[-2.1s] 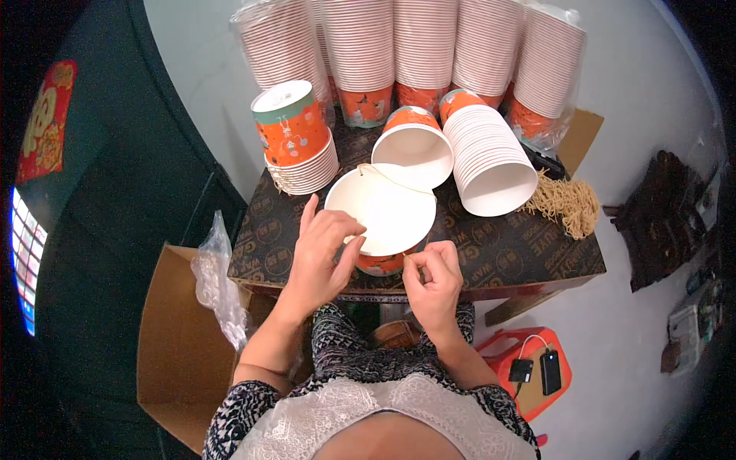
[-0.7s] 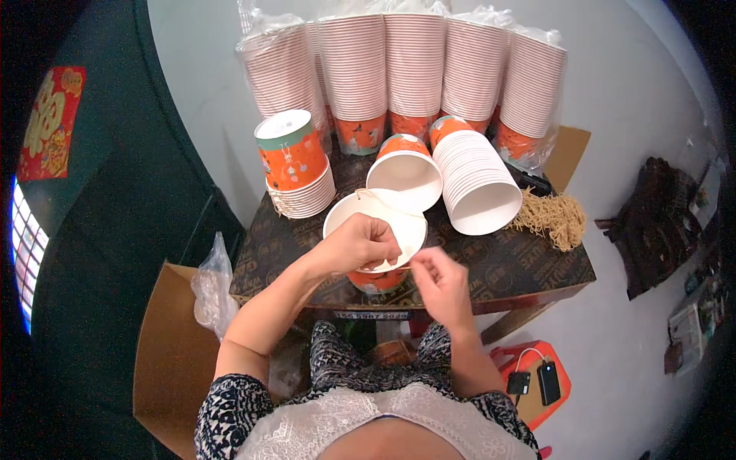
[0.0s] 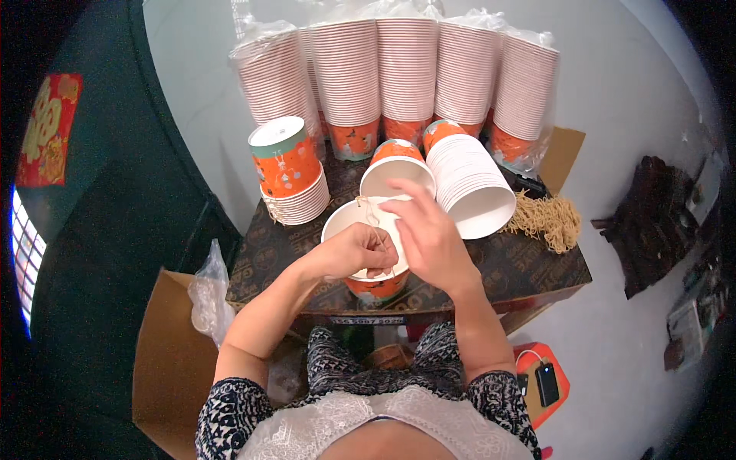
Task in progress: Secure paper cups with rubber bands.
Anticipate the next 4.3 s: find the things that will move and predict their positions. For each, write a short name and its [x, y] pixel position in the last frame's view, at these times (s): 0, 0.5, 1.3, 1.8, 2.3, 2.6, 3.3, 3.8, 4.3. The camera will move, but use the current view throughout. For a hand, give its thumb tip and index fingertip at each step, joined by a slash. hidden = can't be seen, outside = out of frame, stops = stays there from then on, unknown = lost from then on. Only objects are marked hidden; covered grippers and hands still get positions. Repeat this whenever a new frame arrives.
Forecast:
piece of tan twine: [377, 219] [371, 220] [368, 219] [369, 220] [376, 223] [373, 220] [379, 222] [385, 232] [392, 233]
left hand: [389, 264]/[389, 261] [392, 267]/[389, 260] [400, 260]/[397, 256] [400, 266]/[398, 259] [397, 258]/[391, 255] [400, 260]/[392, 255] [390, 251]/[387, 252] [385, 256]/[381, 257] [383, 278]/[384, 274]
right hand: [399, 227]/[389, 211] [406, 266]/[405, 256] [405, 267]/[407, 264] [416, 255]/[415, 250] [410, 258]/[406, 250] [406, 262]/[409, 256] [410, 271]/[415, 268] [401, 268]/[400, 266] [405, 264]/[408, 263]

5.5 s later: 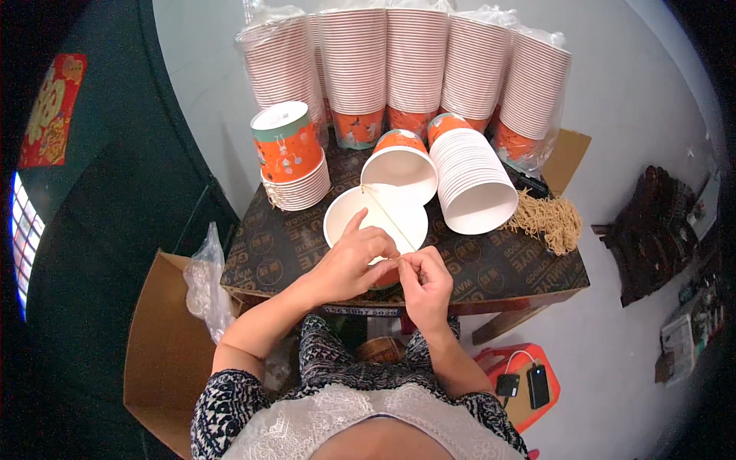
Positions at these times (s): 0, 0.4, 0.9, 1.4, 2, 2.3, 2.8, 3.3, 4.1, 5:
orange paper cup: [375, 230] [379, 234] [382, 234] [360, 228] [266, 177] [221, 108] [284, 121] [288, 141] stops
orange paper cup: [399, 171] [399, 171] [399, 171] [399, 171] [399, 171] [399, 171] [399, 171] [399, 171] [399, 171] [388, 185]
orange paper cup: [399, 148] [399, 148] [399, 148] [399, 148] [399, 148] [399, 148] [399, 148] [399, 148] [399, 148] [391, 164]
piece of tan twine: [396, 225] [400, 224] [407, 225] [386, 216] [278, 222] hidden hidden hidden hidden hidden
left hand: [389, 266]/[390, 259] [385, 264]/[387, 265] [371, 270]/[373, 266] [335, 253]/[308, 247] [252, 214]/[212, 209] [253, 145]/[182, 116] [284, 161]/[291, 98] [288, 185]/[303, 131] [282, 149]/[268, 123] [351, 172]/[347, 170]
right hand: [400, 262]/[401, 262] [412, 260]/[416, 260] [411, 262]/[414, 251] [375, 264]/[381, 261] [393, 258]/[394, 234] [406, 264]/[404, 252] [400, 269]/[397, 266] [397, 272]/[394, 269] [393, 274]/[392, 271] [400, 266]/[400, 259]

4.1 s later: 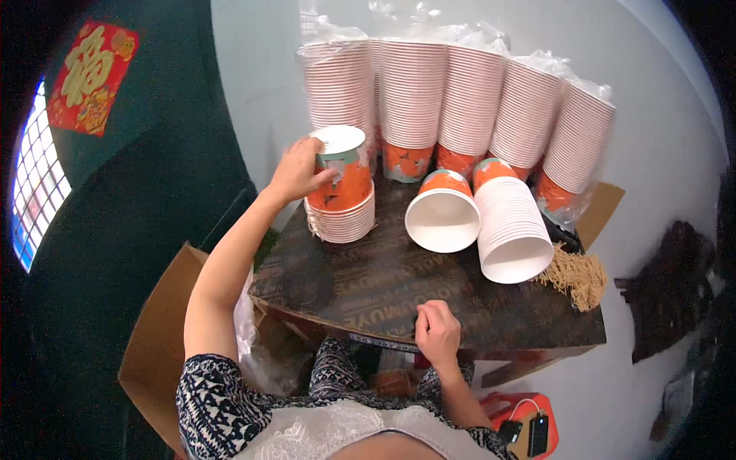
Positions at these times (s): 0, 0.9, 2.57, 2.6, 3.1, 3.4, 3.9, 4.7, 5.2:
orange paper cup: [443, 216] [431, 225] [434, 212] [429, 228] [391, 288] [396, 278] [389, 275] stops
orange paper cup: [444, 192] [434, 203] hidden hidden [439, 210] stops
piece of tan twine: hidden hidden hidden hidden hidden hidden hidden [593, 228] [498, 291]
left hand: [329, 172]/[318, 144] [394, 205]/[391, 203] [368, 231]/[359, 194] [355, 239]/[341, 201] [376, 321]/[374, 315] [373, 315]/[372, 298] [320, 304]/[322, 300] [322, 306]/[330, 305] [362, 336]/[369, 334]
right hand: [422, 312]/[422, 309] [430, 304]/[432, 298] [492, 221]/[479, 221] [486, 229]/[475, 234] [441, 262]/[433, 281] [537, 274]/[529, 275] [561, 244]/[555, 238] [617, 202]/[609, 183] [438, 303]/[423, 283]

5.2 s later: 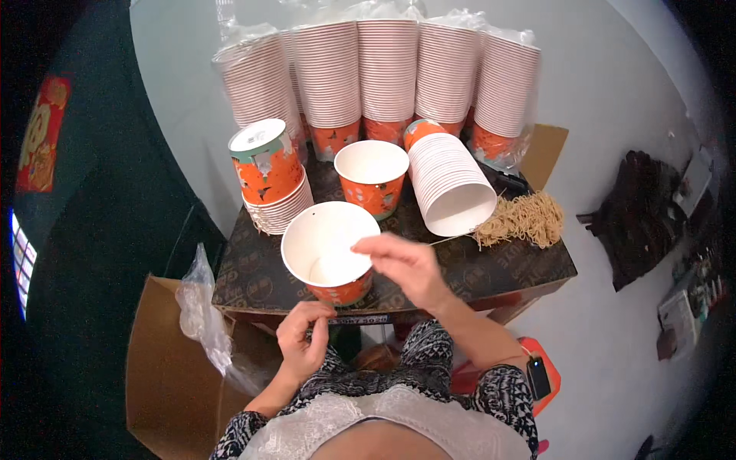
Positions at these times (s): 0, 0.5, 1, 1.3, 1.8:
piece of tan twine: [440, 240] [435, 278] [432, 285] [409, 313] [377, 338]
left hand: [322, 316]/[327, 313] [393, 290]/[412, 304] [396, 316]/[403, 326] [337, 353]/[344, 365] [381, 317]/[389, 329]
right hand: [383, 266]/[362, 249] [396, 347]/[374, 333] [470, 248]/[469, 242] [479, 241]/[480, 234] [396, 315]/[379, 283]

